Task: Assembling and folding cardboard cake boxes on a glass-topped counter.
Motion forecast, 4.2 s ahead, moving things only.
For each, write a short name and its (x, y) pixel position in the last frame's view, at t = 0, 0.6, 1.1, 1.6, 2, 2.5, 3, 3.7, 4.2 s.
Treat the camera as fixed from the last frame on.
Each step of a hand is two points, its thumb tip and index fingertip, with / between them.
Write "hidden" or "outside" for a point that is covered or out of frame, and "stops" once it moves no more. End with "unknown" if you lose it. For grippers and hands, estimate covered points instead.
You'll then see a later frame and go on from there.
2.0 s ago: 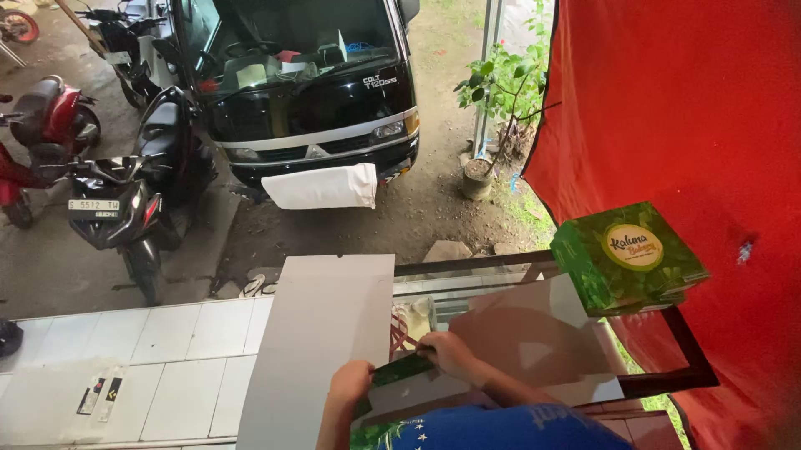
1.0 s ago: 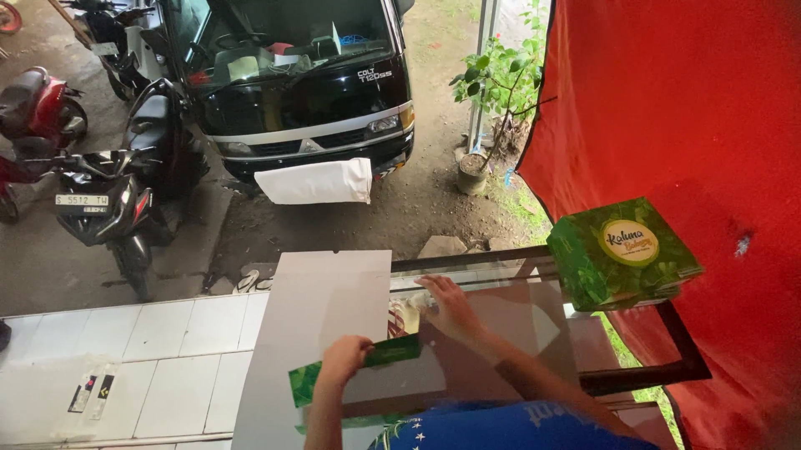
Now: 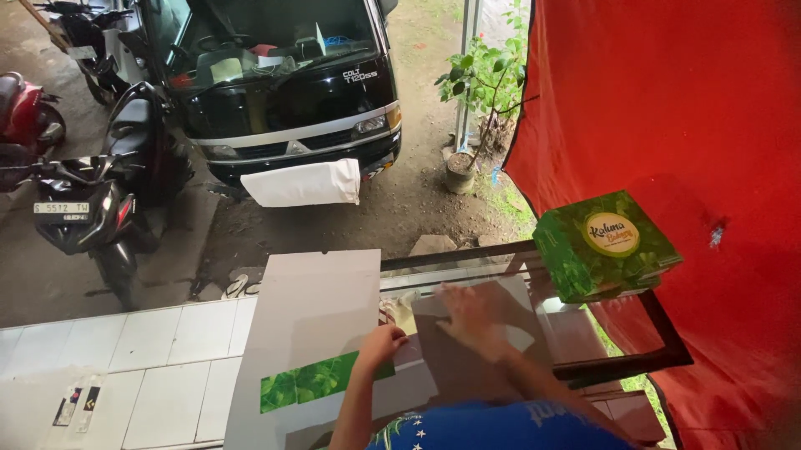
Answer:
green and white foldable cardboard cake box: (407, 381) (383, 398) (386, 395) (381, 401) (384, 398) (384, 398) (380, 393) stops
left hand: (406, 341)/(403, 338) (402, 336)/(405, 349) (433, 343)/(427, 342) (435, 347)/(428, 350) (418, 349)/(414, 352) (417, 349)/(413, 351) (414, 345)/(410, 347) stops
right hand: (435, 320)/(433, 291) (451, 353)/(441, 338) (449, 340)/(446, 333) (465, 333)/(465, 333) (441, 337)/(428, 321) (473, 336)/(463, 318) (533, 330)/(528, 313) (562, 349)/(564, 332) (496, 273)/(509, 263)

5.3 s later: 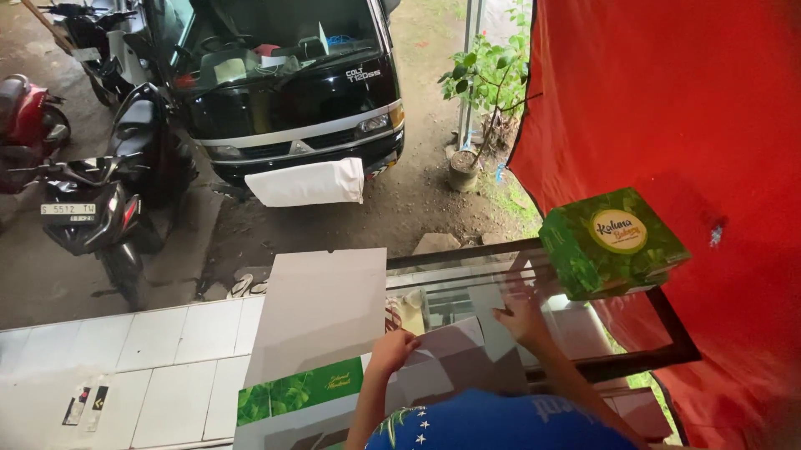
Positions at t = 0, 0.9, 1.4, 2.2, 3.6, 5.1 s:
green and white foldable cardboard cake box: (379, 392) (393, 389) (405, 385) (411, 380) (461, 344) (471, 360)
left hand: (417, 343)/(412, 346) (469, 326)/(466, 328) (499, 312)/(496, 312) (494, 312)/(490, 309) (514, 273)/(510, 259) (508, 285)/(505, 272)
right hand: (493, 310)/(491, 303) (496, 325)/(493, 322) (512, 309)/(508, 305) (509, 307)/(508, 306) (519, 267)/(519, 256) (527, 255)/(532, 255)

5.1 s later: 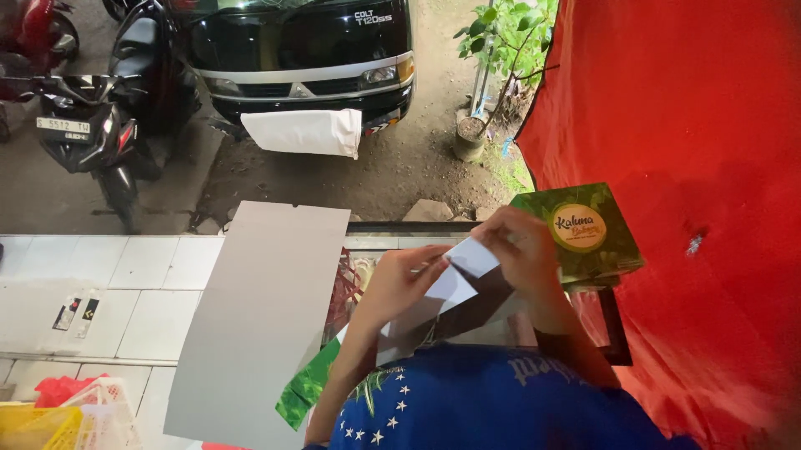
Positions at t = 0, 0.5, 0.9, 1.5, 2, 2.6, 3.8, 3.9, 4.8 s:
green and white foldable cardboard cake box: (394, 331) (392, 323) (383, 326) (380, 333) (382, 333) (403, 321) (457, 299) (449, 298) (316, 286)
left hand: (447, 265)/(449, 252) (443, 257)/(444, 248) (445, 254)/(442, 253) (447, 258)/(441, 264) (450, 264)/(444, 265) (406, 282)/(407, 280) (324, 324)/(329, 317) (315, 318)/(317, 316) (414, 325)/(391, 306)
right hand: (475, 237)/(479, 238) (471, 236)/(474, 230) (453, 245)/(455, 239) (461, 238)/(472, 247) (466, 245)/(464, 247) (534, 210)/(519, 222) (640, 204)/(615, 216) (635, 207)/(611, 218) (411, 312)/(412, 317)

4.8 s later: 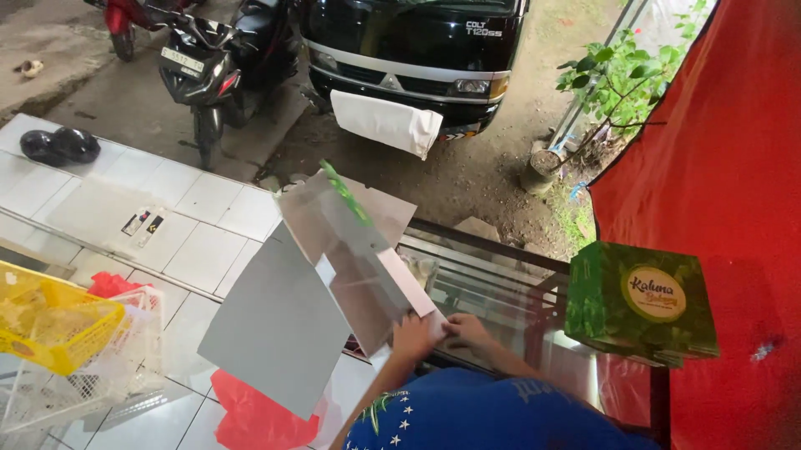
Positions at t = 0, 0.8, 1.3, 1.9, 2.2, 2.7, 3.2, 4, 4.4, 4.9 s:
green and white foldable cardboard cake box: (360, 269) (363, 275) (363, 274) (376, 272) (382, 271) (387, 267) (390, 268) (399, 264) (403, 266) (409, 265)
left hand: (445, 336)/(427, 310) (430, 316)/(420, 313) (425, 314)/(424, 313) (450, 332)/(446, 321) (453, 351)/(452, 330) (438, 328)/(433, 319) (425, 312)/(430, 316) (445, 325)/(439, 328) (450, 328)/(446, 327) (452, 332)/(451, 337)
right hand: (442, 322)/(442, 328) (446, 346)/(446, 346) (433, 364)/(439, 323) (443, 324)/(444, 312) (443, 324)/(449, 312) (448, 325)/(452, 324) (438, 340)/(442, 340) (444, 329)/(448, 333) (451, 333)/(454, 337) (454, 339)/(454, 341)

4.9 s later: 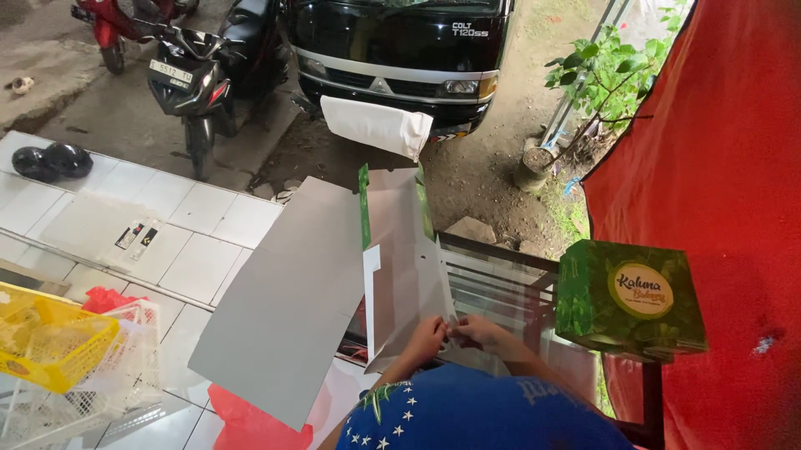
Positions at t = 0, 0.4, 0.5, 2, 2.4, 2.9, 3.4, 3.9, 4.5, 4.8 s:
left hand: (446, 323)/(445, 329) (445, 321)/(441, 326) (446, 321)/(443, 326) (451, 326)/(449, 324) (449, 324)/(445, 326) (449, 322)/(446, 321) (442, 321)/(439, 318) (445, 323)/(444, 324) (459, 326)/(459, 330) (462, 331)/(459, 330)
right hand: (448, 330)/(447, 333) (448, 327)/(452, 332) (449, 326)/(451, 329) (454, 324)/(449, 328) (454, 321)/(449, 328) (450, 322)/(445, 326) (460, 317)/(456, 320) (453, 322)/(450, 325) (459, 321)/(458, 324) (462, 318)/(463, 323)

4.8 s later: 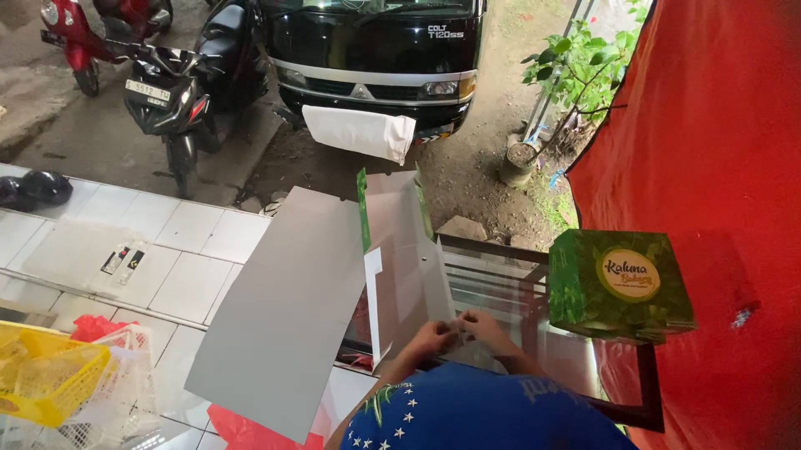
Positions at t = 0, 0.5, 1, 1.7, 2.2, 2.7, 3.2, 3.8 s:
green and white foldable cardboard cake box: (402, 260) (407, 261) (415, 267) (423, 255) (424, 254) (426, 253) (428, 256) (432, 264)
left hand: (456, 332)/(453, 331) (444, 329)/(442, 328) (381, 334)/(381, 338) (420, 340)/(414, 334) (421, 339)/(414, 330) (423, 331)/(419, 327) (420, 344)/(417, 335) (424, 348)/(421, 343)
right hand: (455, 319)/(457, 324) (452, 323)/(453, 310) (462, 322)/(458, 308) (442, 345)/(435, 333) (445, 344)/(432, 328) (444, 340)/(430, 323) (439, 337)/(439, 333) (431, 349)/(433, 351)

